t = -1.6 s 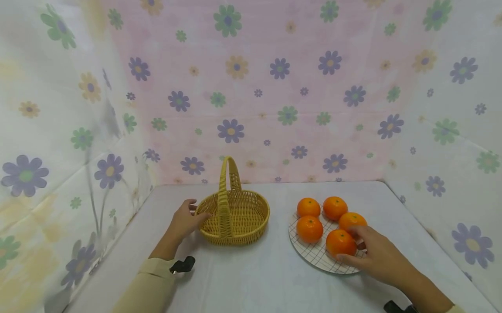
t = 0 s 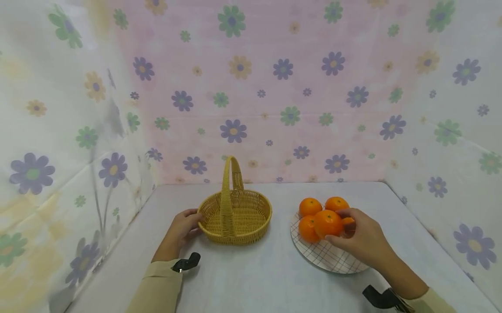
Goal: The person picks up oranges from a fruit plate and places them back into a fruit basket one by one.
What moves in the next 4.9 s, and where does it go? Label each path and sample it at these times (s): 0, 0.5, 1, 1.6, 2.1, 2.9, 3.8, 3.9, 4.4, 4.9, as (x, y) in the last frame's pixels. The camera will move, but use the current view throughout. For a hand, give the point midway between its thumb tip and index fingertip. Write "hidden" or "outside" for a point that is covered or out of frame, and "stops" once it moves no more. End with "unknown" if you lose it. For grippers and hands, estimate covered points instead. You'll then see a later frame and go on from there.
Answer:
orange: (328, 225) (310, 207) (293, 187) (269, 189) (258, 199) (248, 215) (245, 222) (243, 221) (234, 222) (234, 222)
right hand: (326, 225) (308, 207) (290, 187) (267, 188) (256, 199) (245, 216) (242, 223) stops

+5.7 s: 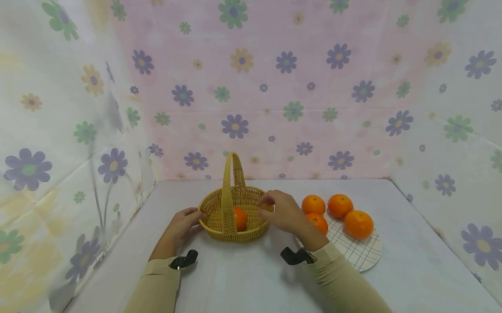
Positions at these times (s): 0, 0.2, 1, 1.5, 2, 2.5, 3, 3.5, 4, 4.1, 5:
orange: (315, 227) (315, 227) (315, 227) (315, 227) (315, 227) (314, 227) (314, 228) (313, 225) (311, 222) (310, 221) (304, 209)
right hand: (254, 207) (260, 202) (297, 196) (309, 211) (311, 223) (308, 225) (308, 226) (307, 223) (307, 219) (307, 218) (300, 208)

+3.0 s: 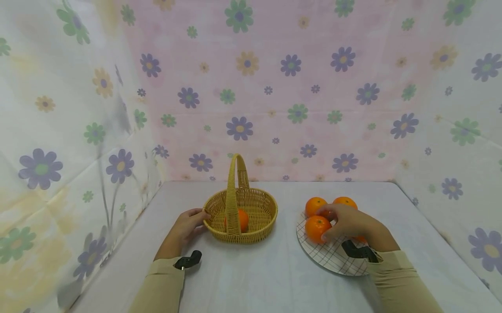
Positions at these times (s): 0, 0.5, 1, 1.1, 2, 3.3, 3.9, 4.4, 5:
orange: (318, 230) (317, 227) (315, 223) (314, 222) (308, 211) (284, 204) (275, 205) (268, 205) (263, 209)
right hand: (312, 228) (311, 225) (311, 221) (311, 220) (304, 210) (279, 202) (270, 203) (263, 203) (258, 208)

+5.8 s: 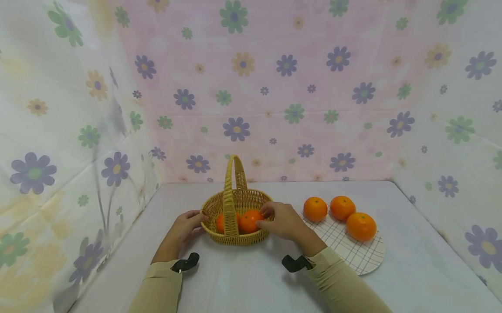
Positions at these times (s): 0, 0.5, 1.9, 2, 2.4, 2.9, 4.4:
right hand: (252, 218) (252, 221) (251, 223) (252, 221) (258, 215) (265, 207) (295, 192)

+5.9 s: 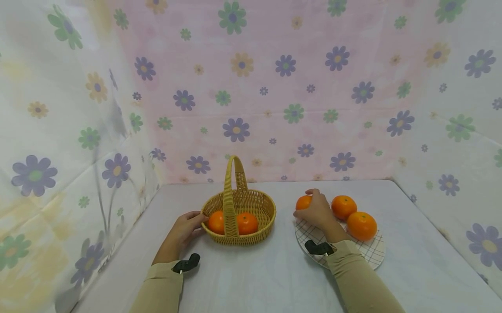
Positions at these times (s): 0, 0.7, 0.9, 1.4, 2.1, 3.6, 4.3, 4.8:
orange: (307, 206) (304, 197) (303, 195) (302, 193) (296, 192) (275, 199) (268, 203) (264, 205)
right hand: (295, 203) (295, 193) (294, 192) (292, 190) (284, 189) (265, 197) (261, 201) (256, 203)

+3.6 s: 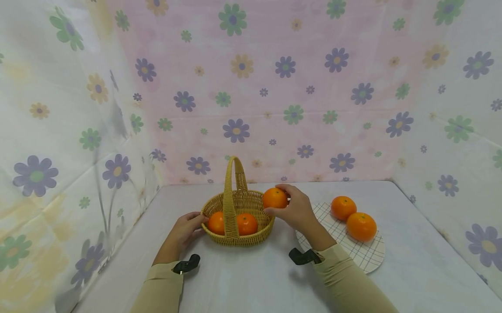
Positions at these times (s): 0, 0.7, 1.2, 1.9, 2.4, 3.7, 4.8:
orange: (275, 200) (268, 203) (265, 205) (262, 209) (262, 210) (259, 217) (258, 221)
right hand: (265, 197) (261, 202) (256, 204) (254, 208) (253, 209) (251, 213) (251, 215)

